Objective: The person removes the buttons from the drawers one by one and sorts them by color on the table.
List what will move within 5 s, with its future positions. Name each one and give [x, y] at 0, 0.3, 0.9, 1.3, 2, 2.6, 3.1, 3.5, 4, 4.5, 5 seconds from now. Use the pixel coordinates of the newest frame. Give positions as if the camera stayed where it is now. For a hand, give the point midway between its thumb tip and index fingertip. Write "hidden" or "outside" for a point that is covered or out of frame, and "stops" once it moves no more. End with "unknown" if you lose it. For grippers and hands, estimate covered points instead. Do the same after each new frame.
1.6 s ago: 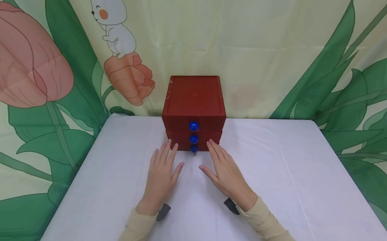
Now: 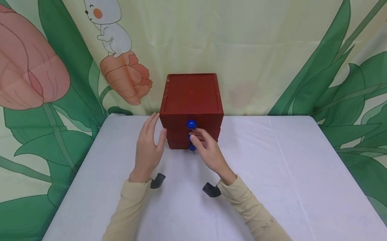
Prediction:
red drawer with blue knob: [192, 122] [192, 122] [192, 122] [191, 122] [192, 122] [192, 123] [192, 124] [192, 127] [191, 130] [192, 132] [192, 134]
left hand: [164, 121] [165, 118] [166, 111] [166, 107] stops
right hand: [193, 134] [192, 132] [189, 127] [189, 126] [189, 126] [189, 128] [189, 131] [190, 134] [190, 138] [190, 142] [190, 145]

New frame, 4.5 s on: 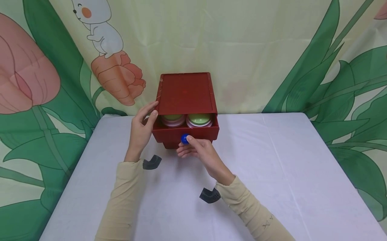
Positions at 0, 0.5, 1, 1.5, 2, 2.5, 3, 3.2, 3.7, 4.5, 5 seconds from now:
red drawer with blue knob: [186, 132] [186, 134] [186, 137] [186, 139] [186, 142] stops
right hand: [184, 142] [184, 146] [184, 151] [184, 155] [185, 160] [185, 163] [186, 164] [192, 162] [206, 161] [227, 153] [231, 140]

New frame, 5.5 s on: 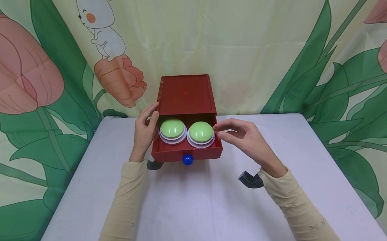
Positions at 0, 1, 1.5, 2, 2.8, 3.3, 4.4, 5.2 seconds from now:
green button with white base: [201, 134] [201, 134] [201, 134] [200, 134] [201, 132] [204, 129] [212, 121] [231, 117]
right hand: [219, 131] [199, 132] [196, 134] [196, 136] [196, 135] [197, 131] [209, 121] [229, 116]

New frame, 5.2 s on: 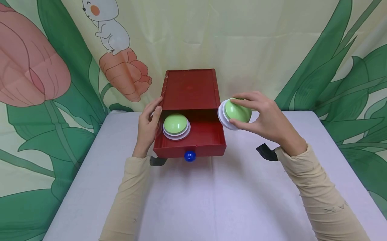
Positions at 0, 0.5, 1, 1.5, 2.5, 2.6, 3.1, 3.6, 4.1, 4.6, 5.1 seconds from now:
green button with white base: hidden [242, 117] [241, 116] [244, 121] [246, 130] stops
right hand: [234, 112] [240, 113] [242, 114] [244, 117] [245, 127] [245, 128] [245, 129] [244, 130] [244, 127] [240, 121] [236, 114]

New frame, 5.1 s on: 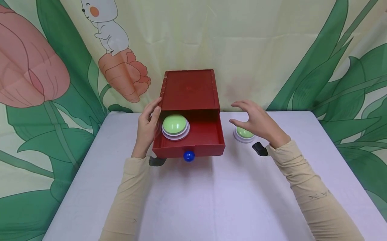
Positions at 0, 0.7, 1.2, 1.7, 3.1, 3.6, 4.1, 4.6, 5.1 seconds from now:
right hand: [234, 114] [222, 107] [210, 108] [196, 110] [173, 128] [170, 129] [169, 130] [171, 131] [173, 134]

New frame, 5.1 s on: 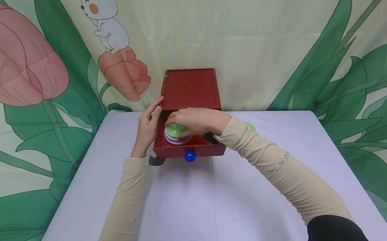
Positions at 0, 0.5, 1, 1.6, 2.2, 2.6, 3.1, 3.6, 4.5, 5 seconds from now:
green button with white base: [178, 132] [178, 130] [180, 127] [186, 124] [198, 118] [206, 115] [221, 114] [233, 115] [252, 121] [257, 123]
right hand: [174, 133] [174, 131] [176, 130] [183, 126] [194, 121] [204, 117] [221, 116] [234, 115] [252, 120] [258, 121]

